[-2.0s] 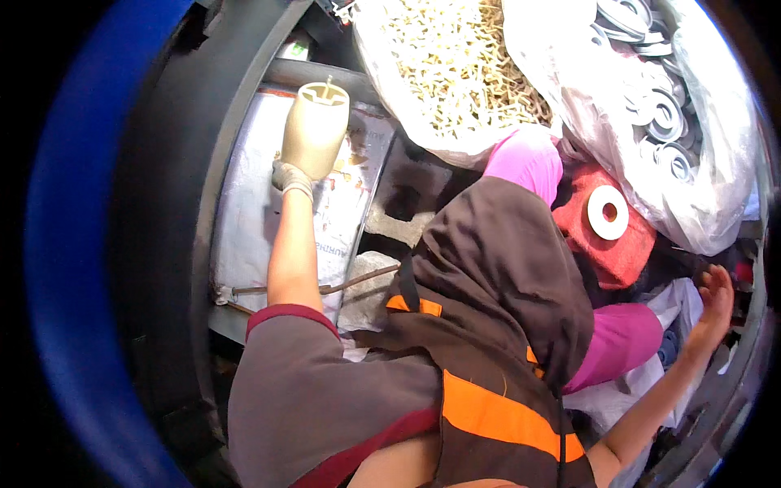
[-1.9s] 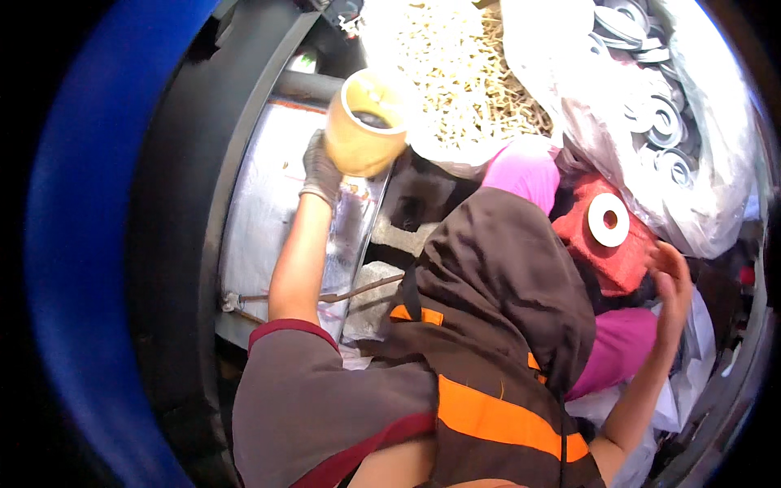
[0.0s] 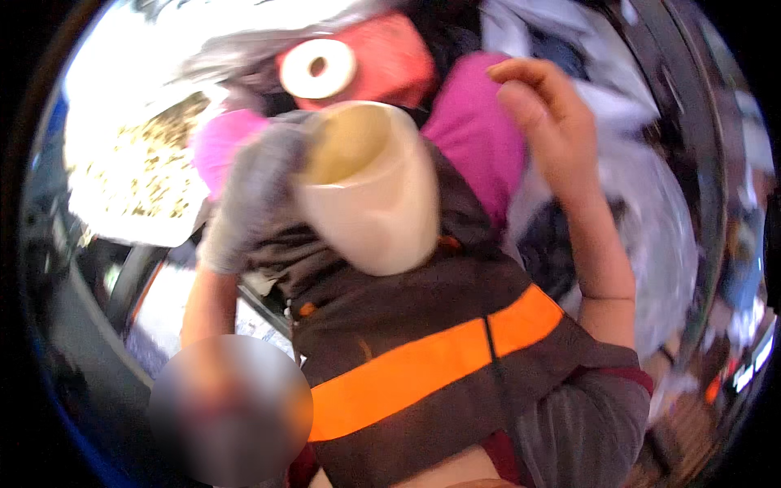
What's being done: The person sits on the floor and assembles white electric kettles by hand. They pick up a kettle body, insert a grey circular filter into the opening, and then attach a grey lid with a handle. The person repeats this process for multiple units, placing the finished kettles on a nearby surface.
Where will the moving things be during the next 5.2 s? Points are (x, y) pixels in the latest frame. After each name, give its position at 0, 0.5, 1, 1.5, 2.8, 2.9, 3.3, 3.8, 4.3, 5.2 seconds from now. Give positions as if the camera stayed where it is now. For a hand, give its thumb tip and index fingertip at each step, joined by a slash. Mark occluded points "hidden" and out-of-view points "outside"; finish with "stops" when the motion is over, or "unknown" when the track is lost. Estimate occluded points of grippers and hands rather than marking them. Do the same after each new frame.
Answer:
cream kettle body: (370, 193) (369, 189) (388, 232) (383, 227) (376, 234) (372, 233) (369, 241) (379, 244) (396, 238) (347, 51)
grey kettle lid with handle: hidden hidden hidden (574, 206) (362, 103) (361, 106) (367, 120) (371, 138) (417, 134) (380, 4)
thick white ring: (317, 68) (317, 68) (317, 68) (317, 68) (317, 68) (317, 68) (317, 68) (317, 68) (317, 68) outside
left hand: (302, 150)/(315, 127) (319, 109)/(340, 105) (383, 140)/(399, 142) (371, 137)/(387, 132) (273, 109)/(360, 113) (269, 110)/(362, 112) (287, 124)/(359, 114) (332, 162)/(366, 130) (329, 91)/(337, 59) outside
right hand: (502, 107)/(498, 97) (542, 196)/(539, 198) (560, 173)/(556, 175) (574, 240)/(567, 236) (436, 86)/(419, 79) (434, 89)/(418, 82) (433, 101)/(421, 88) (435, 120)/(423, 106) (488, 109)/(509, 150) (389, 18)/outside

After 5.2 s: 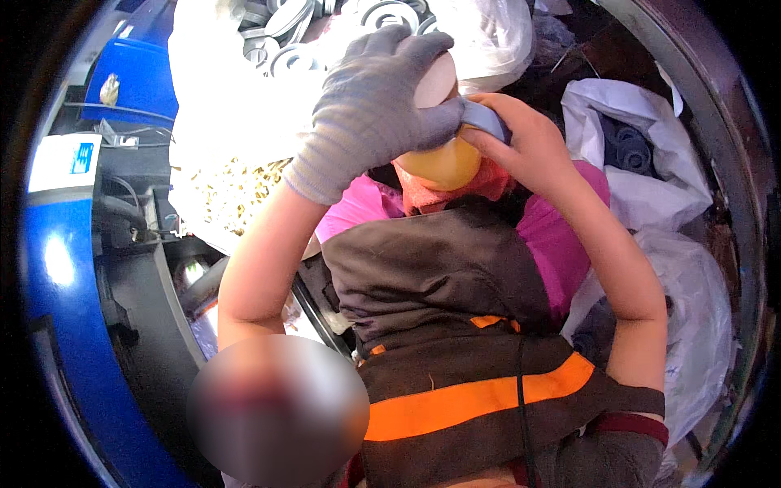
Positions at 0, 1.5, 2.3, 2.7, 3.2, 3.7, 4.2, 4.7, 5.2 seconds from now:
cream kettle body: (439, 159) (487, 222) (317, 109) (333, 105) (354, 146) (368, 198) (627, 37) hidden hidden
cream kettle body: hidden (278, 320) (278, 320) (278, 320) (278, 320) (278, 320) (278, 320) (282, 324) (221, 307)
grey kettle lid with handle: (466, 117) (470, 128) (241, 137) (270, 161) (284, 172) (251, 209) hidden hidden hidden
grey circular disc: hidden hidden hidden (396, 5) (422, 115) (486, 186) hidden hidden hidden
thick white ring: (427, 78) (424, 154) (420, 149) stops
left hand: (450, 104)/(441, 38) (427, 129)/(425, 110) (267, 174)/(286, 157) (260, 160)/(277, 141) (281, 155)/(300, 138) (246, 220)/(264, 179) (209, 214)/(212, 201) (302, 327)/(283, 319) (210, 299)/(195, 281)
right hand: (472, 133)/(480, 109) (537, 139)/(538, 144) (366, 55)/(356, 44) (399, 6)/outside (436, 155)/(411, 75) (505, 86)/(488, 110) (652, 91)/(654, 72) (678, 56)/(682, 44) (343, 242)/(332, 193)

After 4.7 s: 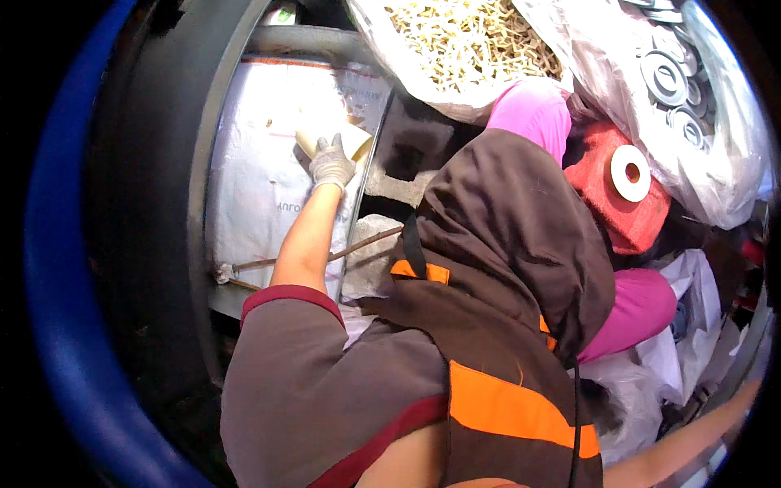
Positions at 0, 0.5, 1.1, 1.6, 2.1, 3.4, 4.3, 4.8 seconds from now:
cream kettle body: (334, 139) (454, 73) (540, 288) (555, 286) (573, 270) (600, 322) (563, 295) (565, 294)
grey kettle lid with handle: hidden hidden hidden hidden hidden (590, 390) (643, 230) (628, 232)
cream plastic sprue: hidden hidden (587, 202) (569, 161) hidden hidden hidden hidden
left hand: (344, 157)/(332, 135) (369, 44)/(383, 7) (575, 243)/(588, 230) (583, 220)/(552, 217) outside (617, 241)/(621, 256) (621, 175)/(632, 214) (612, 165)/(621, 218)
right hand: (749, 328)/(756, 327) (589, 178)/(605, 132) (609, 285)/(607, 253) (572, 290)/(591, 269) (586, 310)/(603, 306) (577, 404)/(571, 407) (679, 278)/(673, 257) (658, 271)/(652, 255)

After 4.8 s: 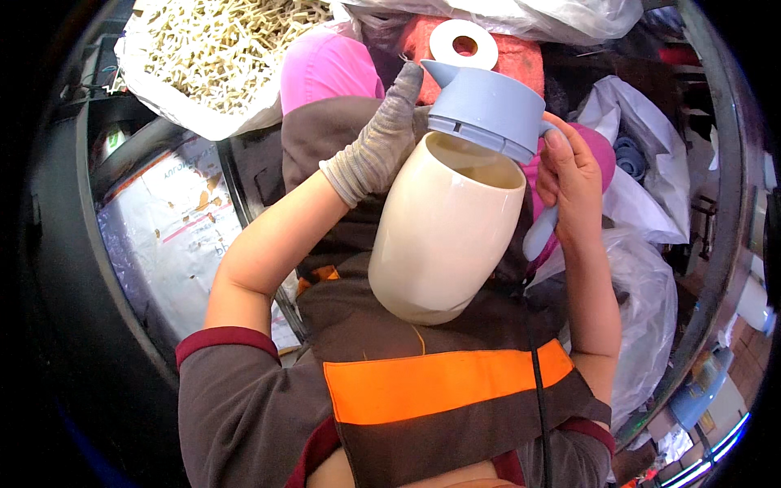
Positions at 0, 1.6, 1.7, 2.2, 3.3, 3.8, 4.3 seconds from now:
cream kettle body: (444, 229) (508, 210) (566, 133) (506, 69) (527, 100) (503, 126) (443, 109)
grey kettle lid with handle: (487, 112) (599, 157) (668, 126) (562, 46) (575, 32) (504, 39) (389, 37)
thick white ring: (464, 46) (481, 53) (479, 43) outside outside (455, 38) (455, 38)
left hand: (408, 61)/(473, 102) (485, 78)/(489, 29) (489, 60)/(483, 18) (578, 29)/outside outside (473, 4)/(473, 0) (394, 4)/(409, 20)
right hand: (552, 131)/(537, 118) (654, 189)/(638, 213) (694, 177)/(674, 194) (561, 64)/(571, 49) (615, 102)/(612, 97) (575, 76)/(569, 75) outside

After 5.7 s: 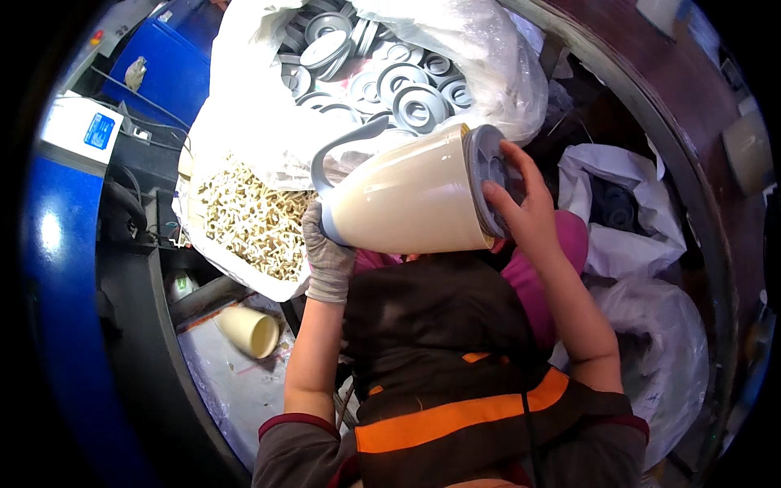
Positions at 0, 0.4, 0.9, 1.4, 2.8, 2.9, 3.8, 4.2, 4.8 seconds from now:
cream kettle body: (409, 195) (422, 209) (432, 208) (430, 208) hidden hidden hidden hidden hidden
cream kettle body: (249, 331) (249, 331) (249, 331) (249, 331) (249, 331) (249, 331) (192, 299) (400, 247) (406, 368)
grey kettle lid with handle: (328, 217) (345, 226) (334, 224) (348, 226) hidden hidden hidden hidden hidden
grey circular disc: (491, 181) (510, 211) (518, 207) (511, 206) hidden hidden hidden hidden hidden
cream plastic sprue: hidden hidden hidden hidden hidden hidden hidden (320, 195) (417, 265)
left hand: (309, 208)/(330, 193) (327, 209)/(352, 198) (311, 215)/(334, 196) (327, 209)/(354, 197) (271, 313)/(265, 311) (270, 323)/(264, 320) (196, 309)/(193, 316) (323, 248)/(310, 218) (439, 314)/(430, 308)
right hand: (490, 184)/(504, 148) (508, 227)/(515, 179) (528, 194)/(522, 163) (543, 188)/(533, 145) unknown

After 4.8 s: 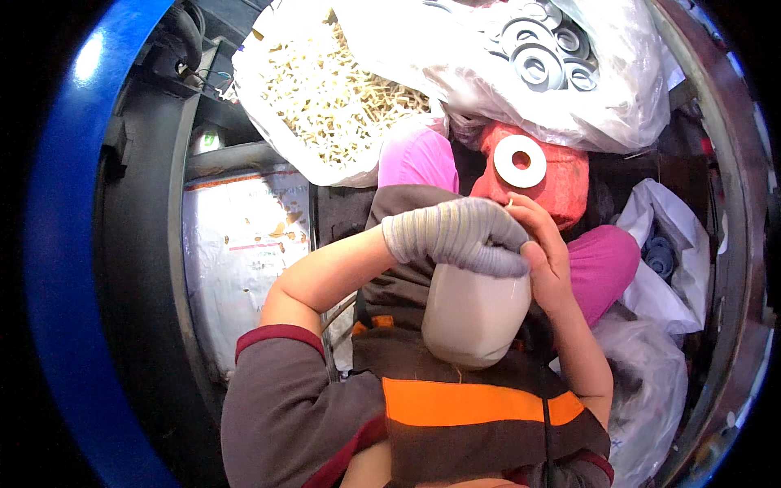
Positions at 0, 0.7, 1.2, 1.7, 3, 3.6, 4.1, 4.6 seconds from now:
cream kettle body: (477, 305) (484, 292) (473, 285) (483, 294) (479, 299) (478, 311) (551, 283) (551, 177)
grey kettle lid with handle: hidden hidden hidden (573, 380) (516, 210) (513, 238) (630, 229) (578, 134)
thick white ring: (520, 161) (520, 161) (520, 161) (520, 161) (520, 161) (520, 161) (527, 161) (545, 45)
left hand: (510, 262)/(499, 252) (476, 212)/(487, 198) (499, 212)/(512, 218) (510, 223)/(522, 228) (468, 167)/(514, 200) (502, 249)/(516, 227) (536, 178)/(539, 135) (578, 78)/(567, 30)
right hand: (537, 239)/(523, 211) (586, 245)/(578, 242) (580, 356)/(586, 351) (602, 384)/(609, 378) (572, 239)/(568, 218) (569, 246)/(550, 239) (672, 262)/(649, 283) (609, 184)/(608, 165)

